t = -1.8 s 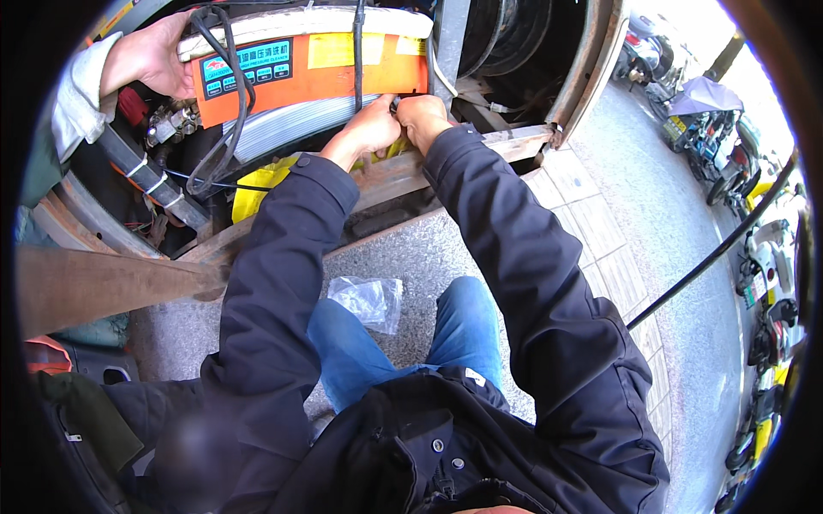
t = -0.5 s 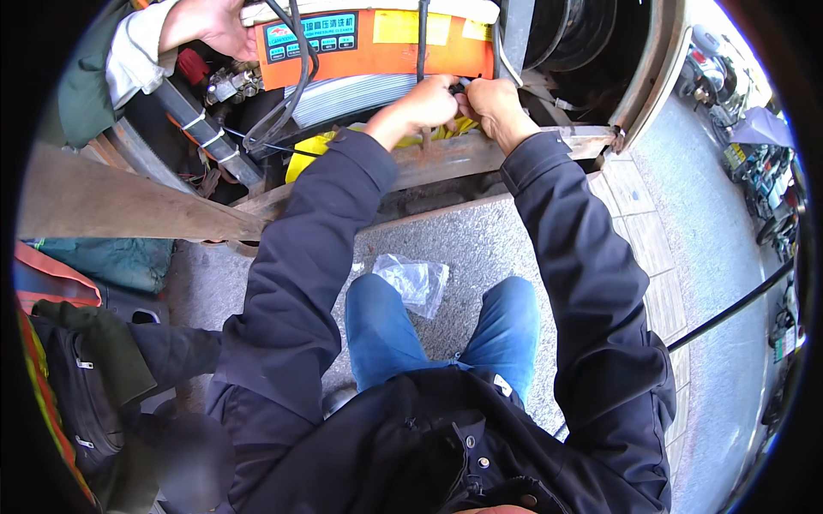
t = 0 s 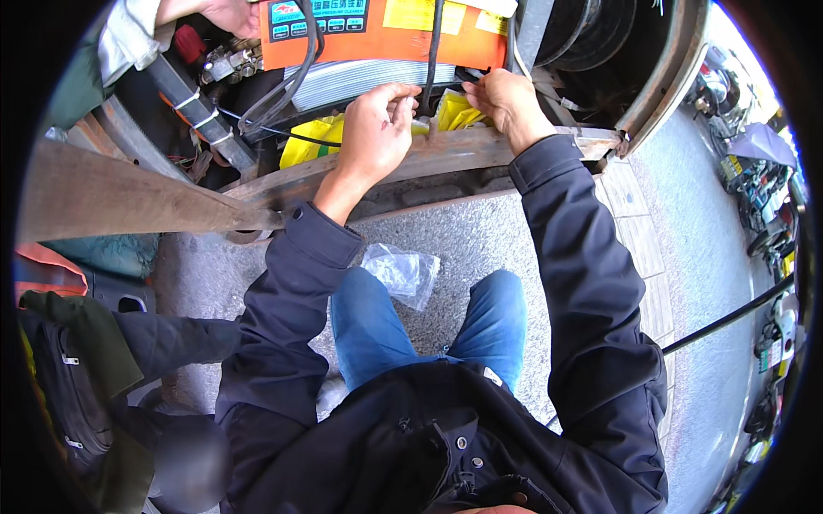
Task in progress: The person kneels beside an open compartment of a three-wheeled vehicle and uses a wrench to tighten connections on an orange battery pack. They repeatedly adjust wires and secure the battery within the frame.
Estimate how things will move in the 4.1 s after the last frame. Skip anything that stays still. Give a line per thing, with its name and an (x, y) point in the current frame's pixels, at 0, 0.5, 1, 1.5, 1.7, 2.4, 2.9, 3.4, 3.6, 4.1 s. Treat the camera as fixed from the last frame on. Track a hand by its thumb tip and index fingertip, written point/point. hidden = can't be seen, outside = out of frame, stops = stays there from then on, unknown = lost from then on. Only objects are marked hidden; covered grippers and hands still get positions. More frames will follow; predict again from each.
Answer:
left hand: (407, 99)/(415, 92) (405, 103)/(414, 96) (403, 106)/(412, 102) (400, 105)/(409, 103) (399, 105)/(407, 102) (410, 106)/(417, 102) (414, 112)/(420, 106) stops
right hand: (487, 79)/(478, 75) (486, 68)/(477, 63) (486, 70)/(481, 58) (460, 73)/(461, 77) (486, 80)/(485, 79) (504, 87)/(508, 83) stops

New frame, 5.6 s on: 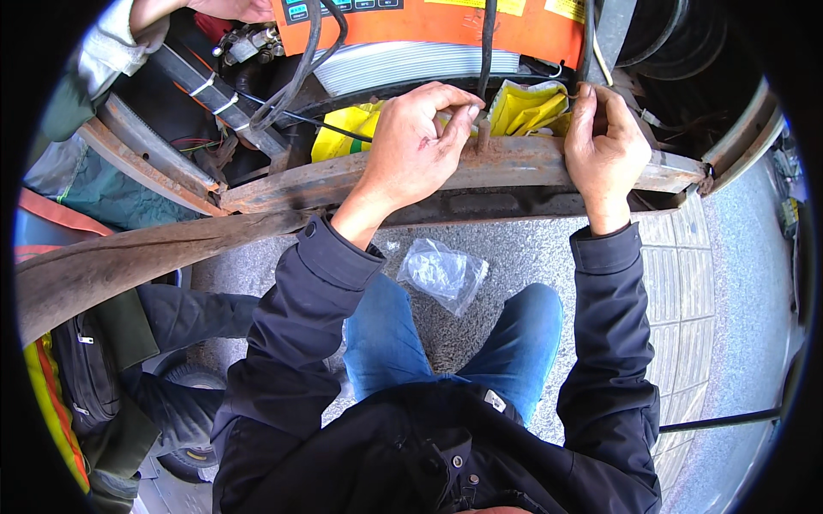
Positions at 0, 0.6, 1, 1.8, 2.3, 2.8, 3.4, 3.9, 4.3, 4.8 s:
left hand: (471, 110)/(478, 107) (473, 111)/(477, 106) (472, 111)/(479, 106) (469, 110)/(478, 105) (464, 111)/(474, 107) (456, 113)/(466, 110) (461, 112)/(467, 111) (405, 46)/(416, 55) (399, 14)/(419, 36) (410, 15)/(423, 36)
right hand: (581, 88)/(582, 89) (580, 88)/(582, 89) (580, 88)/(583, 89) (580, 88)/(583, 88) (583, 86)/(586, 86) (574, 93)/(579, 92) (573, 93)/(578, 94) (574, 90)/(578, 93) (573, 88)/(576, 89) (550, 76)/(554, 77)

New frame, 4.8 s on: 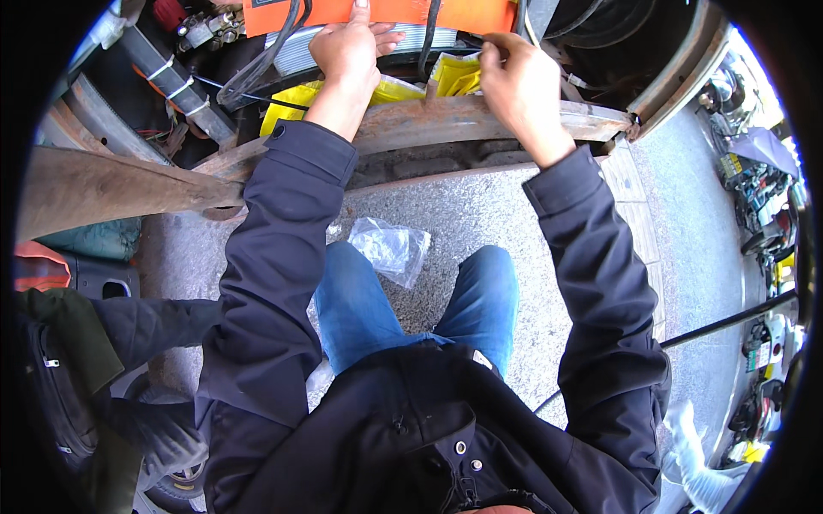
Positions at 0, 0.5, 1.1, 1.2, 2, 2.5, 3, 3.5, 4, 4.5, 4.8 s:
orange battery-like pressure washer unit: (378, 10) outside outside outside outside outside outside outside (379, 4) stops
right hand: (485, 47)/(488, 48) (451, 60)/(459, 64) (449, 69)/(477, 52) (447, 68)/(478, 47) (435, 70)/(470, 49) (435, 70)/(469, 50) (440, 67)/(469, 49) (449, 68)/(470, 57) (457, 61)/(465, 62) stops

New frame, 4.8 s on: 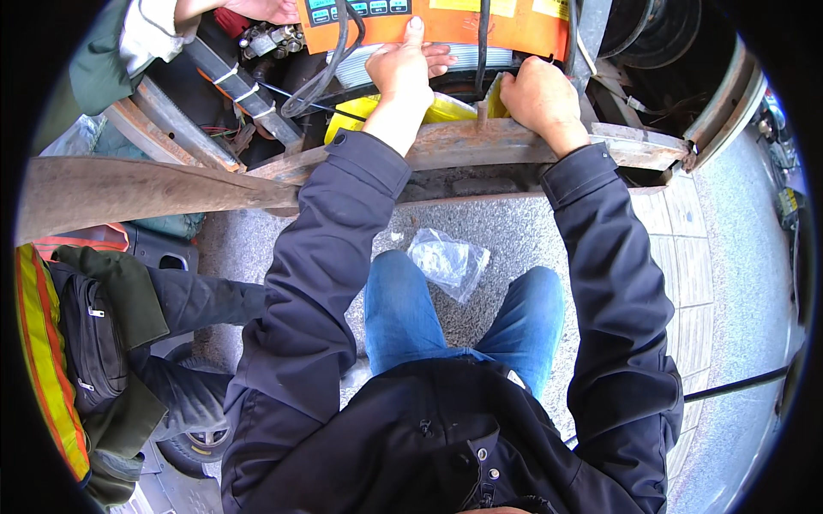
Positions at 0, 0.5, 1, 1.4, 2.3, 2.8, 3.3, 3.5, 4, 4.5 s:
left hand: (414, 20)/(424, 39) (415, 21)/(425, 40) (416, 21)/(426, 39) (417, 21)/(428, 39) (419, 21)/(432, 44) (419, 24)/(432, 47) (424, 30)/(437, 52) (422, 32)/(438, 54) (423, 33)/(442, 58) (426, 38)/(443, 56)
right hand: (512, 78)/(520, 82) (510, 79)/(519, 83) (510, 77)/(522, 83) (511, 76)/(522, 83) outside outside outside outside outside outside

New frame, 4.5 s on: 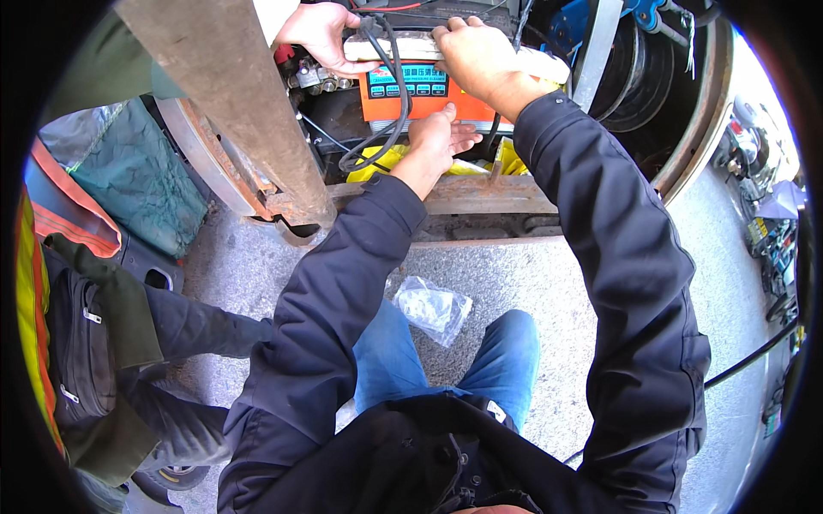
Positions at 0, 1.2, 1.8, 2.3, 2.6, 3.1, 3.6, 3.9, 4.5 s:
pale wooden board: (453, 50) (545, 67) stops
left hand: (451, 101)/(461, 119) (373, 97)/(360, 102) (373, 105)/(361, 117) (372, 107)/(357, 114) (372, 114)/(353, 92) (366, 131)/(359, 93) (365, 136)/(359, 88) stops
right hand: (445, 60)/(441, 32) (469, 86)/(465, 61) (475, 100)/(468, 85) (475, 105)/(465, 81) (473, 105)/(471, 92) (477, 106)/(466, 77) (541, 139)/(547, 124) (547, 138)/(553, 128) (548, 137)/(552, 133)

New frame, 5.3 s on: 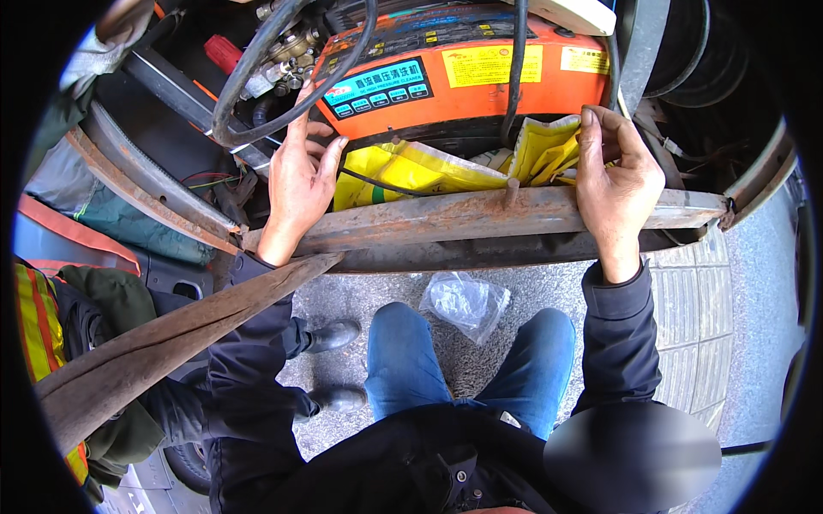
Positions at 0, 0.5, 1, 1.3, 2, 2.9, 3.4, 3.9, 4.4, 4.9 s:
orange battery-like pressure washer unit: (447, 80) (448, 78) (449, 79) (447, 79) (449, 78) (449, 79) (454, 76) (447, 90) (434, 83) (430, 90)
right hand: (585, 118)/(590, 110) (585, 118)/(590, 112) (585, 117)/(590, 112) (584, 117)/(588, 113) (582, 117)/(589, 112) (583, 117)/(587, 114) (589, 111)/(590, 109) (381, 65)/(376, 57) (329, 29)/outside (320, 21)/(322, 4)

